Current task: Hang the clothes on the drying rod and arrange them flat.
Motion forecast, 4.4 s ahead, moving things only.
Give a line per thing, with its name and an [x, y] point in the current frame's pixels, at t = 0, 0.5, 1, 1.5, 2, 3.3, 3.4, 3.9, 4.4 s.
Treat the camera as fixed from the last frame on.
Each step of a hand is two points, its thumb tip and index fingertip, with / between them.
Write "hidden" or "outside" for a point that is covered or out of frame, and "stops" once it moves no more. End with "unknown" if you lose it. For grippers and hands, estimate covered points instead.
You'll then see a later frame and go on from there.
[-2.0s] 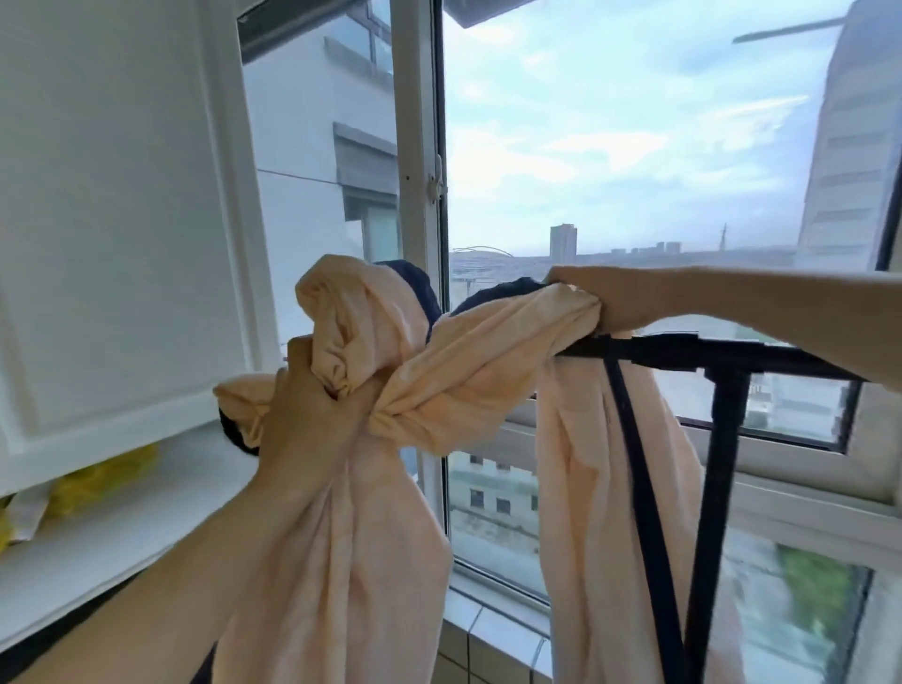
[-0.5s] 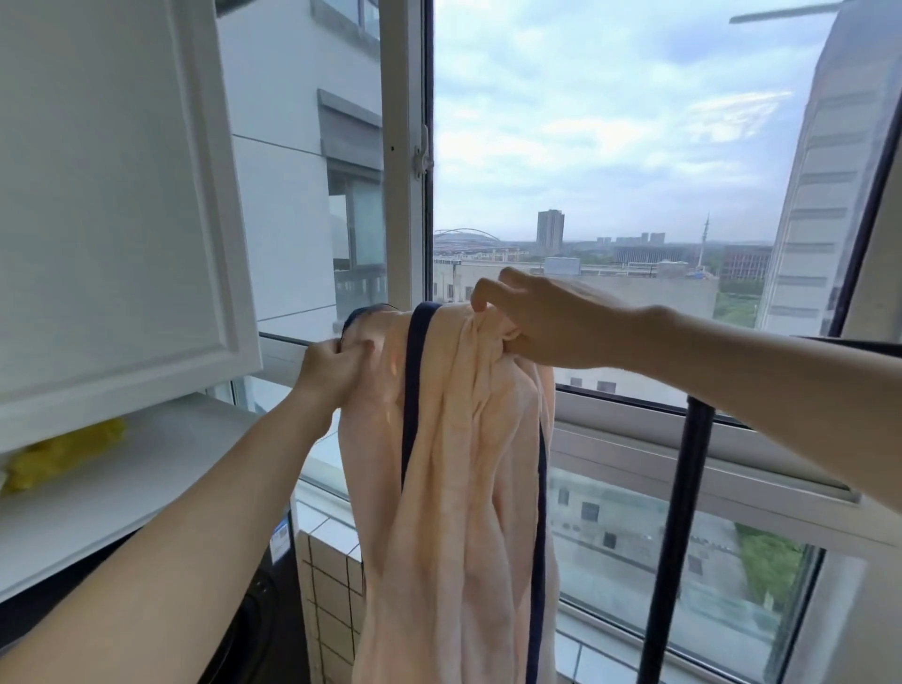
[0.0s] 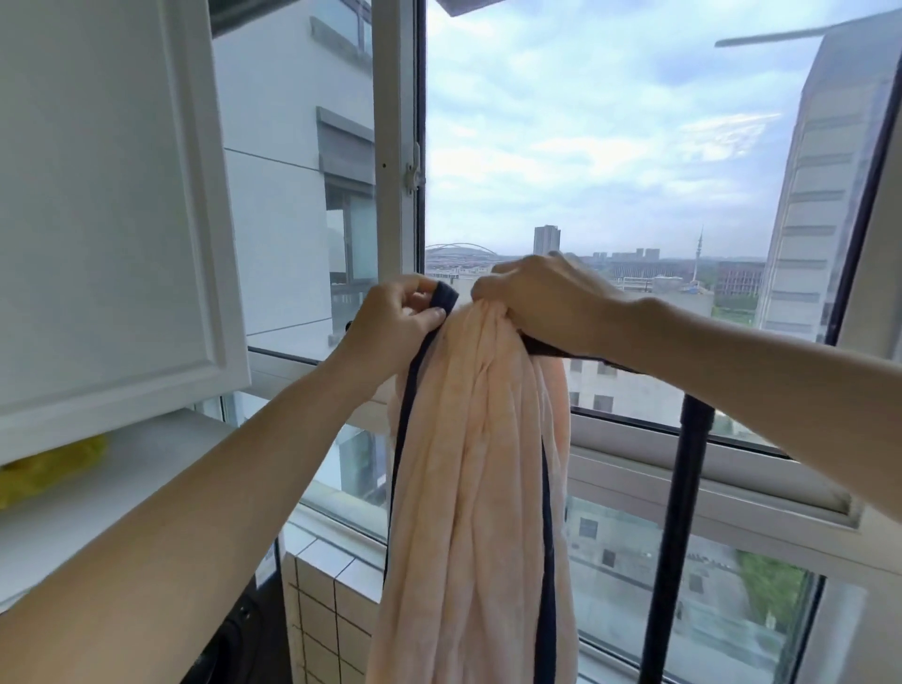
peach blanket with navy trim: [476, 487] [472, 479] [415, 509] [387, 582] [390, 579] [395, 544] [392, 542] [389, 567] [380, 563]
left hand: [439, 305]/[449, 289] [455, 313]/[438, 349] [425, 354]/[433, 318] [425, 427]/[420, 413] [413, 370]/[392, 389] [452, 407]/[446, 408] [449, 406]/[448, 408] [450, 458]/[462, 450] [452, 456]/[444, 460]
right hand: [493, 290]/[474, 295] [540, 321]/[506, 345] [512, 348]/[518, 322] [435, 438]/[497, 393] [486, 381]/[511, 320] [448, 437]/[457, 374] [451, 434]/[459, 373] [435, 427]/[457, 384] [384, 375]/[446, 330]

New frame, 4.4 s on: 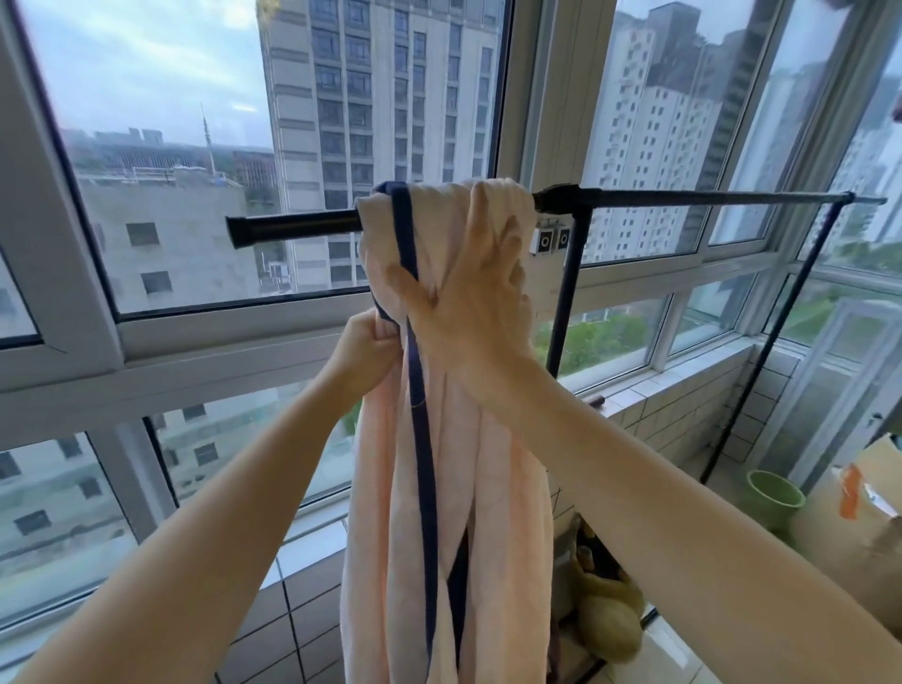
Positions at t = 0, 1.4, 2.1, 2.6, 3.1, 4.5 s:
peach blanket with navy trim: [451, 444] [454, 386] [491, 345] [527, 324] [519, 324] [474, 390]
left hand: [400, 341]/[416, 341] [373, 284]/[374, 283] [446, 202]/[454, 190] [394, 179]/[399, 177] [393, 194]/[365, 168] [278, 296]/[275, 279]
right hand: [389, 259]/[480, 187] [499, 253]/[513, 224] [485, 232]/[489, 178] [574, 178]/[574, 174] [406, 201]/[403, 215] [298, 250]/[293, 220]

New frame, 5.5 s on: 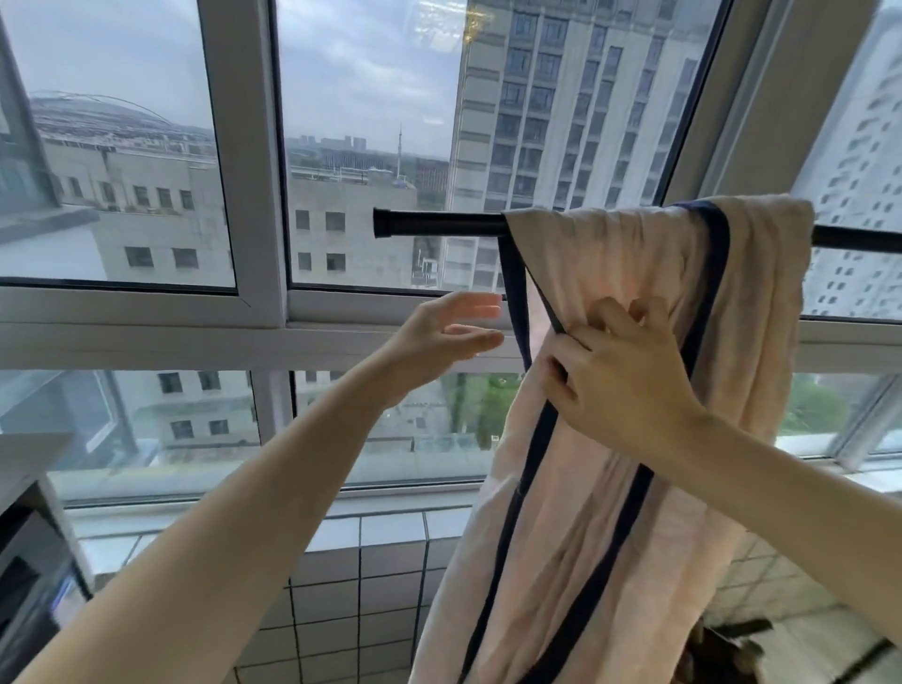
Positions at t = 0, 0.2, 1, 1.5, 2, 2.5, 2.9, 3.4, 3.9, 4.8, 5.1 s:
peach blanket with navy trim: [620, 472] [621, 452] [580, 399] [534, 438] [512, 445] [507, 453] [512, 471] [498, 478] [515, 477] [523, 428] [549, 418]
left hand: [501, 336]/[500, 301] [542, 322]/[543, 319] [443, 429]/[455, 434] [369, 526]/[372, 522] [320, 499]/[319, 508] [286, 502]/[264, 525] [293, 607]/[272, 633] [330, 554]/[309, 583] [351, 549]/[347, 571] [354, 438]/[360, 436] [363, 401]/[375, 395]
right hand: [558, 342]/[575, 360] [584, 345]/[596, 348] [493, 415]/[505, 422] [434, 478]/[433, 460] [403, 530]/[398, 507] [380, 549]/[379, 529] [343, 582]/[342, 583] [318, 665]/[332, 676] [330, 610]/[342, 554] [366, 461]/[367, 489] [370, 479]/[373, 492]

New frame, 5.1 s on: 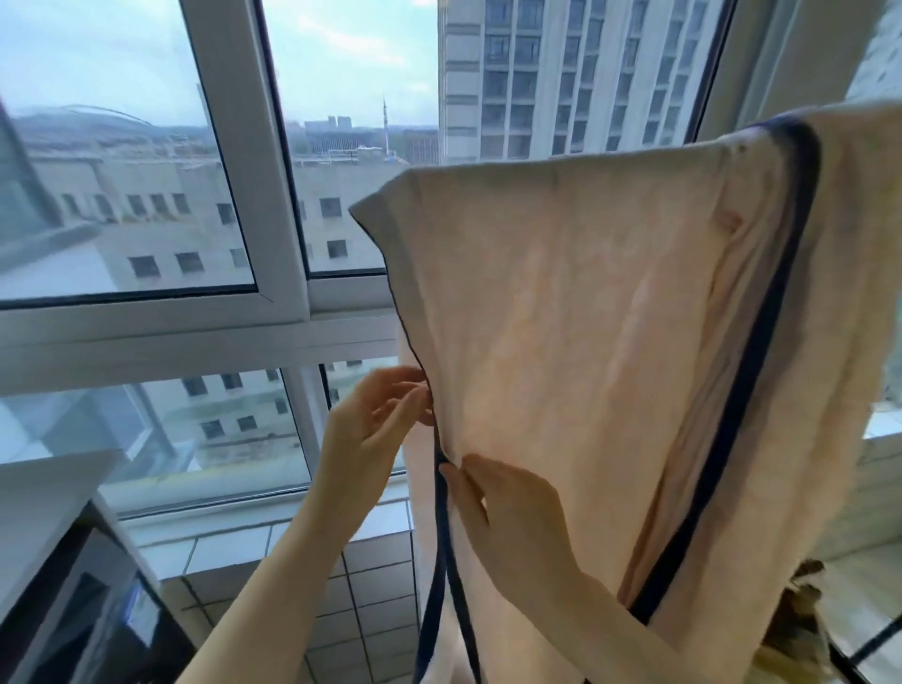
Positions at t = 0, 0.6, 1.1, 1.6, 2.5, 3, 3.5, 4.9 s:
peach blanket with navy trim: [627, 388] [662, 389] [681, 345] [707, 326] [755, 298] [774, 301] [790, 294] [781, 286]
left hand: [420, 390]/[429, 382] [408, 214]/[397, 234] [402, 156]/[406, 181] [484, 136]/[480, 168] [828, 121]/[768, 123] [738, 140]/[742, 146] [734, 133]/[739, 147] [725, 126]/[709, 145]
right hand: [441, 474]/[438, 484] [646, 236]/[634, 215] [688, 151]/[689, 171] [774, 159]/[816, 168] [855, 123]/[793, 127] [853, 105]/[840, 119] outside outside

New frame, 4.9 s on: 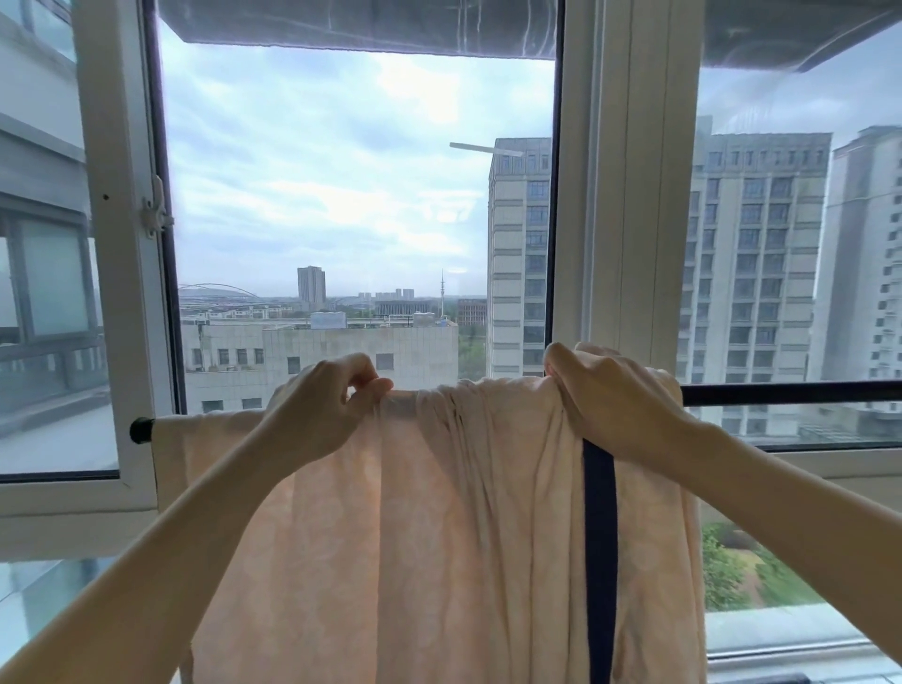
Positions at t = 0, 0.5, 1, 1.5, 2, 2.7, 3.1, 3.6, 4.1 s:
peach blanket with navy trim: [444, 536] [459, 531] [440, 541] [455, 528] [436, 548] [448, 542] [437, 556] [444, 555] [443, 545]
left hand: [387, 380]/[375, 394] [398, 379]/[384, 397] [384, 392]/[377, 398] [401, 387]/[398, 397] [390, 387]/[384, 399] [424, 401]/[412, 400] [406, 418]/[395, 407] [413, 414]/[398, 409] [399, 397]/[374, 402]
right hand: [558, 375]/[563, 381] [593, 369]/[595, 378] [492, 390]/[517, 394] [630, 365]/[641, 376] [452, 379]/[461, 380] [599, 362]/[609, 369] [474, 387]/[483, 385] [476, 401]/[489, 393] [585, 361]/[595, 362]

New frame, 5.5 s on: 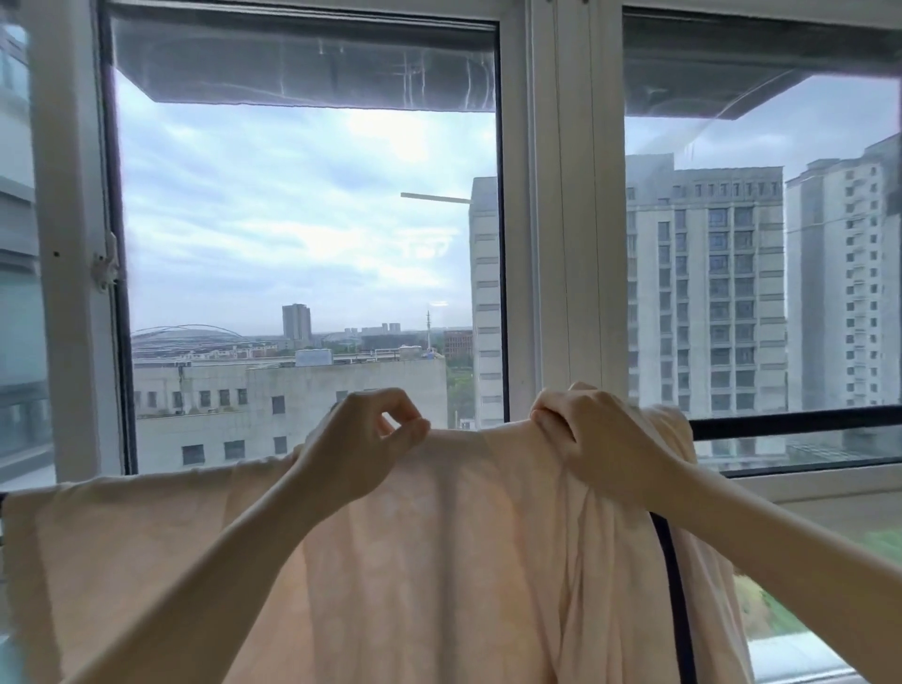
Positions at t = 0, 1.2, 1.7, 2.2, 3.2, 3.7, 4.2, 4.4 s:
peach blanket with navy trim: [402, 564] [552, 584] [538, 579] [521, 560] [545, 579] [574, 565] [672, 571] [708, 572]
left hand: [427, 421]/[419, 434] [566, 431]/[556, 430] [529, 403]/[526, 413] [419, 393]/[417, 400] [546, 415]/[542, 420] [604, 409]/[608, 416] [547, 411]/[549, 415] [652, 410]/[656, 403]
right hand: [536, 412]/[538, 433] [637, 392]/[651, 411] [644, 380]/[658, 390] [693, 366]/[708, 373] [678, 399]/[687, 412] [711, 388]/[719, 400] [810, 374]/[827, 389] [811, 380]/[808, 386]

